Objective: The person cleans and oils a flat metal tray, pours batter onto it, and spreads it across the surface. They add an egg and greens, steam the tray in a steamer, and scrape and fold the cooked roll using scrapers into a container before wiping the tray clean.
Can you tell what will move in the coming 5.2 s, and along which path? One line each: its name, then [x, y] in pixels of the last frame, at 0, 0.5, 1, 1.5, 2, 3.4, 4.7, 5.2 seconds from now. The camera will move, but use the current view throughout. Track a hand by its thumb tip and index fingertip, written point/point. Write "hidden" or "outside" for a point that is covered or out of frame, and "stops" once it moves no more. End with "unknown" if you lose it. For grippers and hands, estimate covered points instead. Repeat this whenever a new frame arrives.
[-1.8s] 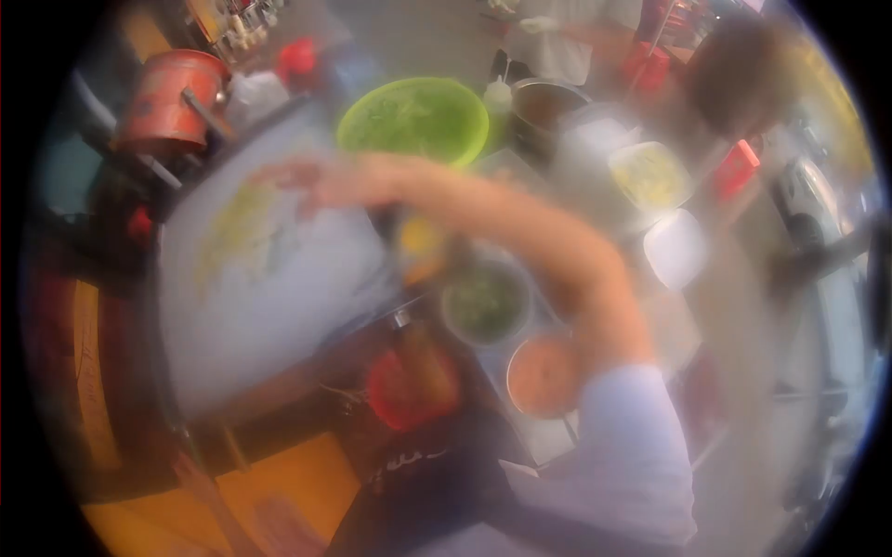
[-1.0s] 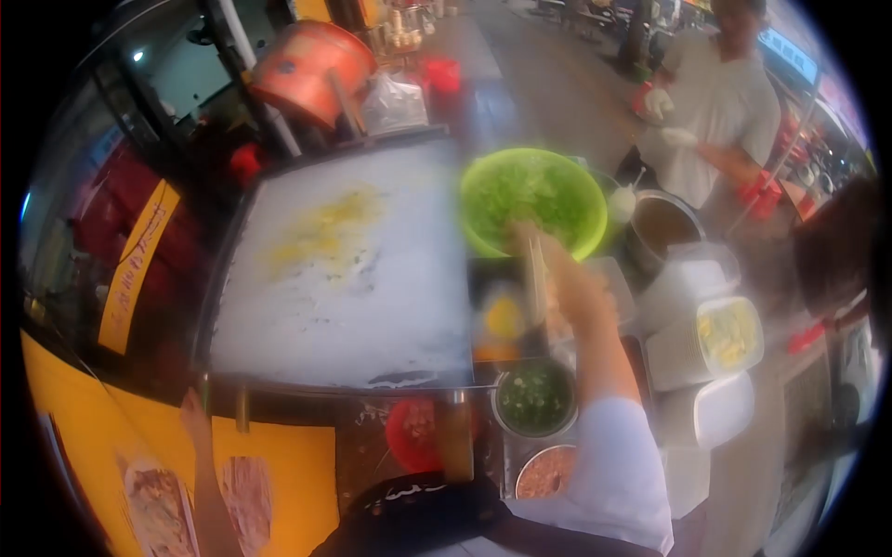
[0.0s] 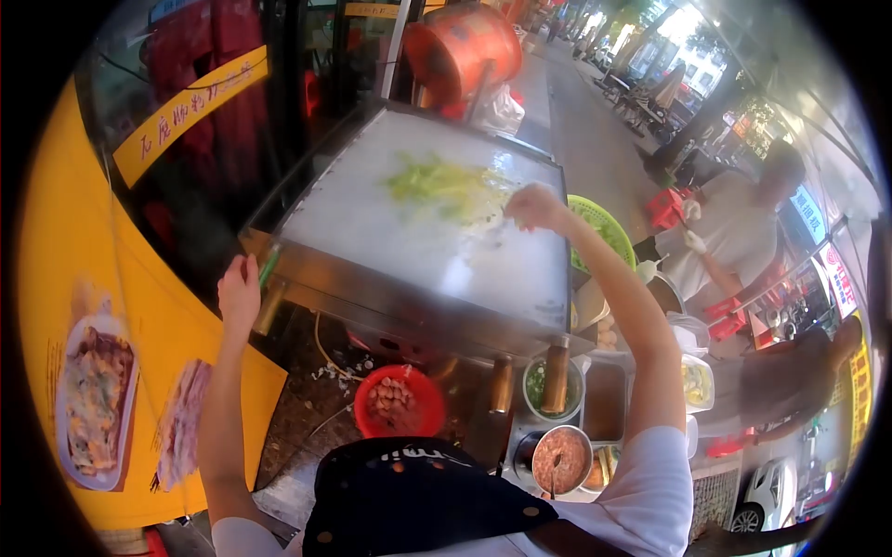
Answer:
metal steamer tray with one green handle: [439, 216] [439, 216] [439, 216] [439, 216] [439, 216] [439, 216] [408, 306] [356, 440]
metal steamer tray with brass-colored handles: hidden hidden [396, 322] [392, 322] [394, 321] outside outside outside
left hand: [252, 255]/[249, 268] [281, 302]/[270, 292] [279, 305]/[268, 294] [280, 308]/[270, 297] [277, 308]/[268, 298] [329, 552]/[331, 539] [176, 399]/[179, 393] [214, 543]/[201, 515]
right hand: [511, 212]/[509, 216] [459, 427]/[458, 426] [489, 389]/[508, 390] [491, 394]/[506, 392] [498, 386]/[509, 384] outside [468, 538]/[495, 534] outside

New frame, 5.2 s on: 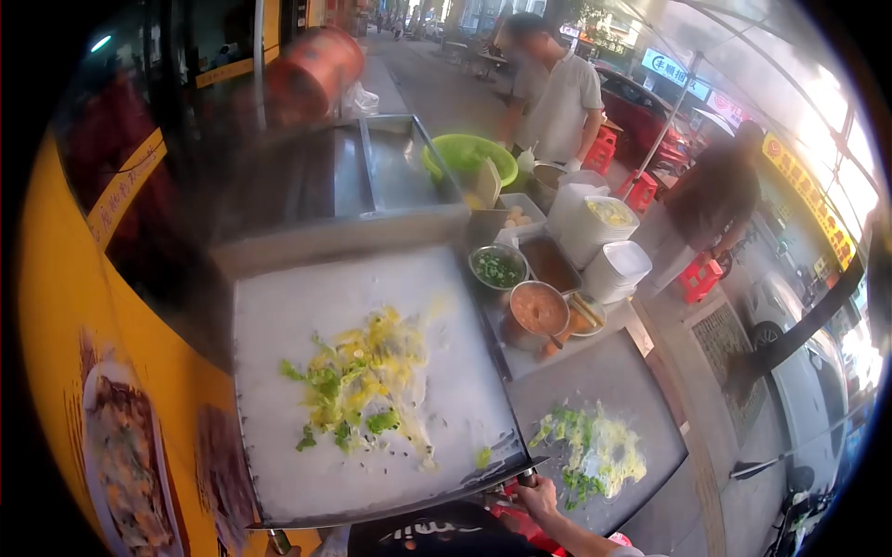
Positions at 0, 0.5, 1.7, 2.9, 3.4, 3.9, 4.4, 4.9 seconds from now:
metal steamer tray with one green handle: [369, 383] [364, 298] hidden hidden hidden hidden hidden hidden
steamed rice roll with egg and greens: [591, 448] [591, 448] [591, 448] [591, 448] [599, 444] [636, 421] stops
white plastic scraper: [488, 182] [488, 182] [432, 256] [466, 261] [525, 447] [626, 382] [552, 391] [618, 365]
white plastic scraper: hidden hidden hidden [532, 400] [583, 519] [681, 428] [629, 464] [674, 418]
left hand: [297, 549]/[272, 527] [264, 437]/[244, 428] [428, 247]/[437, 244] [506, 253]/[509, 245] [545, 450]/[554, 450] [658, 379]/[659, 382] [588, 384]/[596, 388] [646, 364]/[653, 366]
right hand: [513, 488]/[519, 486] [493, 361]/[499, 358] [502, 226]/[513, 221] [536, 398]/[541, 394] [583, 536]/[589, 517] [683, 440]/[682, 435] [632, 484]/[635, 464] [673, 430]/[674, 416]

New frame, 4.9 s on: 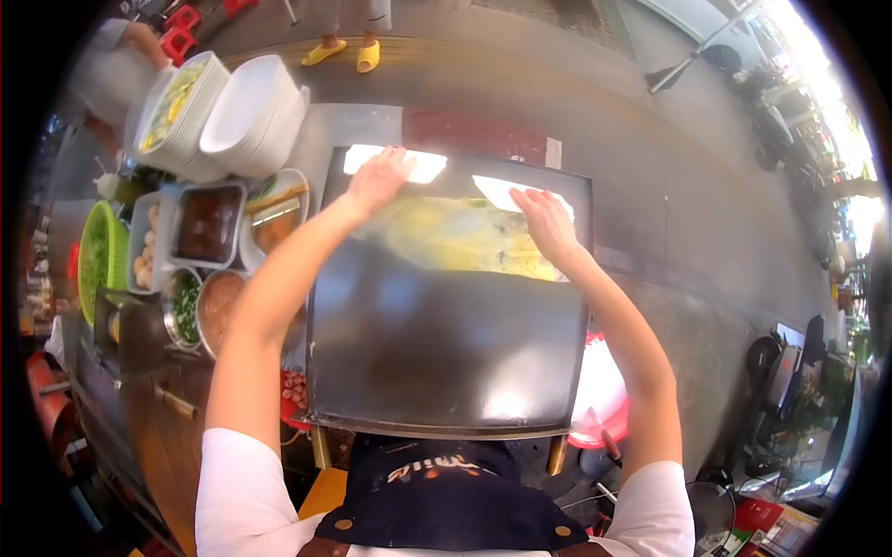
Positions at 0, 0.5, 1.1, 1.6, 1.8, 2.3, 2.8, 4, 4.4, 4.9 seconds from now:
steamed rice roll with egg and greens: [460, 234] [468, 233] [467, 256] [450, 286] [414, 289] [401, 298] [389, 305] [456, 295] [479, 289] [454, 290]
white plastic scraper: [396, 164] [378, 166] [385, 236] [391, 298] [353, 346] [316, 404] [299, 407] [401, 326] [520, 351] [433, 367]
white plastic scraper: [519, 196] [546, 183] [552, 257] [510, 275] [515, 285] [345, 341] [337, 347] [453, 242] [547, 276] [494, 218]
left hand: [397, 175]/[412, 162] [374, 176]/[392, 167] [380, 241]/[385, 231] [391, 278]/[386, 293] [349, 339]/[349, 351] [303, 403]/[312, 405] [288, 407]/[300, 416] [379, 324]/[387, 318] [513, 348]/[521, 345] [421, 371]/[422, 359]
right hand: [535, 214]/[516, 194] [565, 191]/[549, 182] [572, 265]/[571, 255] [526, 272]/[534, 257] [524, 279]/[535, 263] [350, 337]/[347, 320] [343, 341]/[339, 311] [462, 237]/[462, 215] [556, 270]/[555, 263] [513, 230]/[519, 224]

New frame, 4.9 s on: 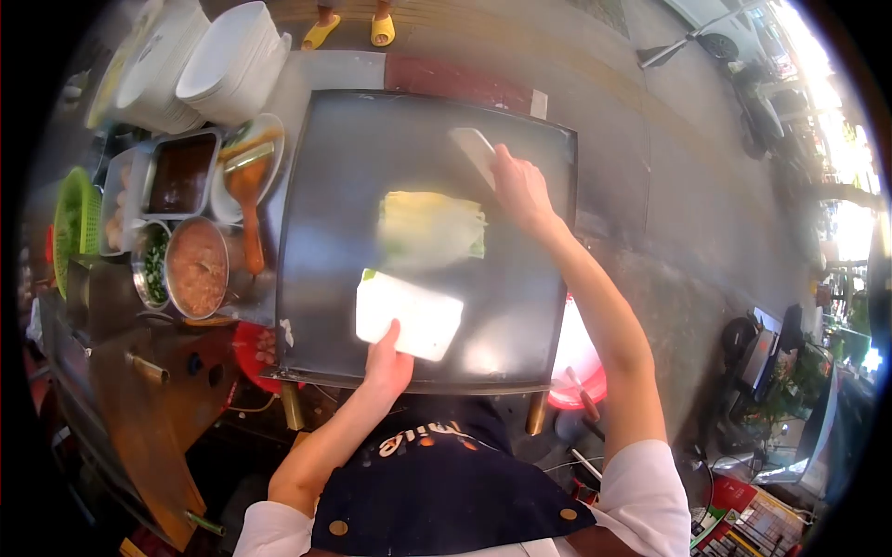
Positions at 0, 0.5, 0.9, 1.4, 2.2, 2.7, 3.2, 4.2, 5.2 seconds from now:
steamed rice roll with egg and greens: [432, 230] [396, 231] [392, 234] [428, 235] [196, 54] [179, 66] [211, 24] hidden hidden
white plastic scraper: [408, 315] [374, 326] [367, 319] [425, 274] [181, 56] [137, 47] [145, 202] [217, 247] [209, 335]
white plastic scraper: [477, 156] [413, 194] [402, 174] [442, 200] [242, 17] [227, 30] [559, 239] [355, 117] [396, 236]
left hand: [396, 318]/[396, 307] [365, 334]/[371, 323] [357, 321]/[362, 319] [408, 268]/[412, 261] [176, 38]/[183, 16] [126, 50]/[120, 36] [121, 231]/[107, 215] [191, 273]/[173, 253] [188, 338]/[198, 319]
right hand: [497, 170]/[503, 164] [430, 219]/[434, 206] [426, 182]/[426, 169] [444, 194]/[440, 186] [242, 1]/outside [233, 21]/[239, 19] [559, 235]/[575, 223] [373, 107]/[387, 100] [414, 215]/[408, 199]

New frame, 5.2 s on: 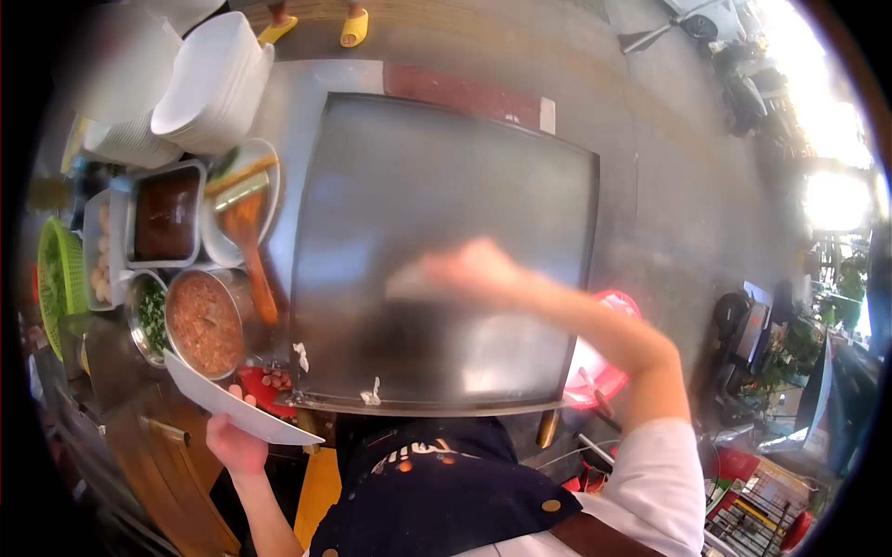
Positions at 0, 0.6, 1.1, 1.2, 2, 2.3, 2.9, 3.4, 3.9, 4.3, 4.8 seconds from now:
metal steamer tray with brass-colored handles: [443, 251] [443, 251] [443, 251] [443, 251] [443, 251] [443, 251] [438, 247] [372, 321] [182, 464] [146, 496] [126, 472]
white plastic scraper: [237, 404] [293, 428] [265, 451] [256, 463] [257, 505] [205, 494] [72, 341] stops
white plastic scraper: [425, 278] [561, 365] [486, 354] [544, 363] [293, 437] [217, 527] hidden hidden hidden hidden hidden
left hand: [216, 412]/[222, 390] [272, 441]/[277, 421] [241, 478]/[243, 454] [233, 488]/[236, 465] [257, 541]/[245, 524] [206, 535]/[188, 524] [260, 438]/[260, 439] outside/[306, 553] outside outside outside
right hand: [442, 254]/[434, 238] [567, 375]/[565, 369] [485, 359]/[488, 353] [545, 363]/[543, 354] [303, 447]/[290, 429] [269, 550]/[232, 550] [543, 435]/[550, 431] [528, 449]/[530, 449] [357, 525]/[361, 519] outside outside

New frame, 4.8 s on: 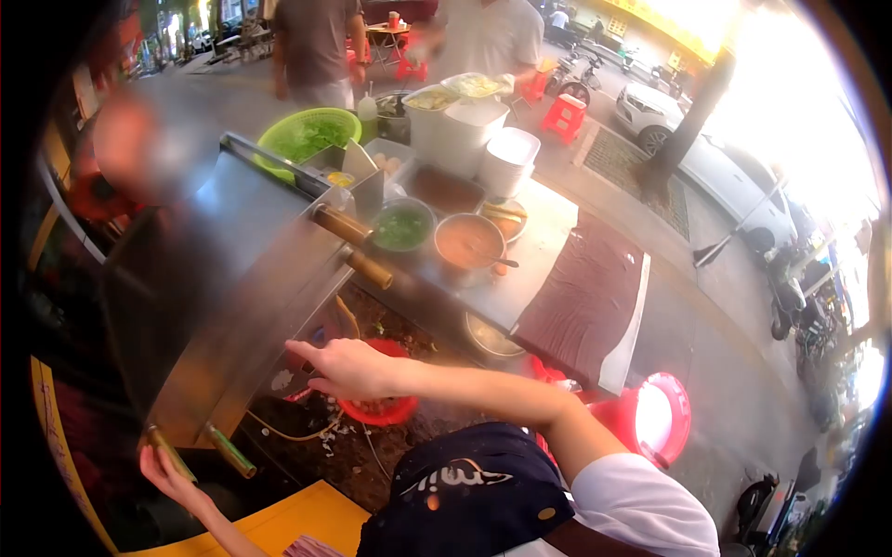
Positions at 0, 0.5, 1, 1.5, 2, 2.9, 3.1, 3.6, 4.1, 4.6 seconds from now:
metal steamer tray with brass-colored handles: [209, 272] [200, 235] stops
left hand: [159, 453]/[144, 447] [237, 433]/[218, 436] [657, 247]/[656, 225] [612, 244]/[622, 224] [538, 322]/[536, 312] [554, 324]/[550, 315] [541, 332]/[536, 324] [467, 269]/[461, 270] [455, 260]/[448, 260] [523, 313]/[516, 310]
right hand: [318, 386]/[297, 341] [429, 383]/[405, 358] [522, 354]/[513, 344] [560, 327]/[557, 321] [498, 250]/[501, 255] [497, 251]/[500, 254] [510, 256]/[511, 258] [526, 208]/[530, 201] [517, 204]/[521, 196] [541, 270]/[545, 252]

